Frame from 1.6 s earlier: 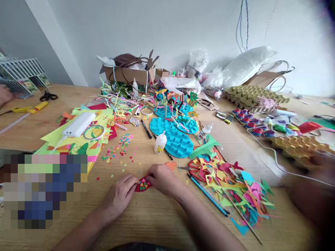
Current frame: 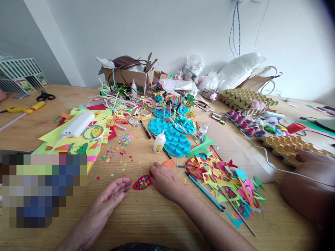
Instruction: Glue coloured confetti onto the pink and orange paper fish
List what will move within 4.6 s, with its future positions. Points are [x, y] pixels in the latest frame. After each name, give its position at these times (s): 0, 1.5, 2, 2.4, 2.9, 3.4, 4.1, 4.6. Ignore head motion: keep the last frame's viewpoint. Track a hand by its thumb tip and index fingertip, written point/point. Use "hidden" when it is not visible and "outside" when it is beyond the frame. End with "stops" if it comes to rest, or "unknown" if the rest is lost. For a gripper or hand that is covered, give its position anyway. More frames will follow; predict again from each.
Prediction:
red paper fish with coloured triangles: [142, 183] [140, 171] [139, 171] [120, 142] [101, 105] [100, 107] [101, 113] [101, 113]
left hand: [125, 190]/[129, 180] [135, 168]/[135, 172] [134, 165]/[133, 171] [115, 140]/[115, 144] [96, 103]/[95, 103] [101, 107]/[98, 107] [129, 97]/[130, 96] [188, 223]/[184, 231]
right hand: [154, 176]/[151, 176] [151, 170]/[151, 167] [151, 173]/[150, 176] [149, 177]/[148, 179] [148, 179]/[144, 182] [147, 180]/[143, 181] [147, 179]/[143, 181] [145, 177]/[143, 182]

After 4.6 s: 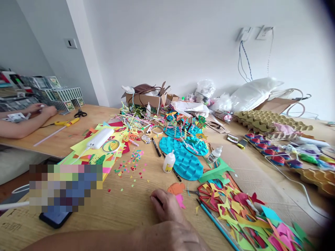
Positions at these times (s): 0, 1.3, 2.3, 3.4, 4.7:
pink paper fish: [180, 201] [180, 201] hidden [166, 207] [165, 210]
left hand: outside outside outside [167, 190]/[174, 190] [160, 225]/[169, 212]
right hand: [153, 197]/[150, 202] [152, 195]/[151, 200] [161, 192]/[158, 192] [177, 235]/[168, 216] [174, 236]/[165, 210]

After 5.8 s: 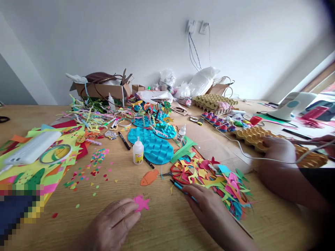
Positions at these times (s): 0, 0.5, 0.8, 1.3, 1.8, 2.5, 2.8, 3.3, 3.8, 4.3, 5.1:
left hand: [125, 222]/[142, 214] [127, 214]/[148, 204] [137, 222]/[150, 208] [121, 212]/[137, 211] [134, 239]/[141, 239] [131, 232]/[138, 236] [130, 232]/[139, 234] [131, 232]/[138, 236] [130, 232]/[138, 235] [131, 234]/[138, 238] [134, 220]/[146, 207]
right hand: [188, 194]/[181, 195] [197, 182]/[194, 185] [200, 182]/[199, 187] [183, 180]/[185, 181] [185, 177]/[186, 179] [186, 176]/[185, 179] [186, 175]/[185, 179] [185, 175]/[183, 177] [186, 175]/[183, 176] [187, 176]/[183, 176] [161, 186]/[156, 188]

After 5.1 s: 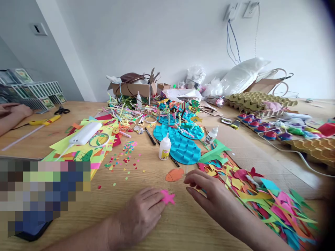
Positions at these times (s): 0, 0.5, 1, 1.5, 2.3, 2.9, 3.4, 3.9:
white glue bottle with yellow label: [165, 148] [165, 148] [164, 148] [166, 145] [182, 190] [200, 184] [194, 176] [187, 174]
left hand: [161, 210]/[173, 202] [154, 226]/[168, 205] [152, 227]/[167, 206] [152, 229]/[166, 203] [176, 186]/[179, 177] [174, 198]/[186, 203] [151, 204]/[163, 204] [151, 212]/[163, 202]
right hand: [191, 185]/[184, 186] [179, 164]/[177, 151] [167, 160]/[169, 144] [162, 152]/[165, 146] [180, 208]/[182, 177] [195, 194]/[202, 171] [194, 183]/[196, 173] [182, 181]/[186, 172]

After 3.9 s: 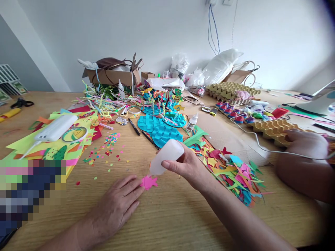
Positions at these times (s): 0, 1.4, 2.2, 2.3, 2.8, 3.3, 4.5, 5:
white glue bottle with yellow label: [166, 157] [153, 169] [154, 168] [154, 167] [162, 162] [157, 165] [152, 169] [152, 169]
right hand: [161, 165]/[166, 156] [144, 184]/[153, 171] [145, 182]/[151, 166] [147, 181]/[151, 166] [155, 174]/[158, 159] [150, 178]/[154, 165] [145, 180]/[152, 172] [145, 180]/[152, 171]

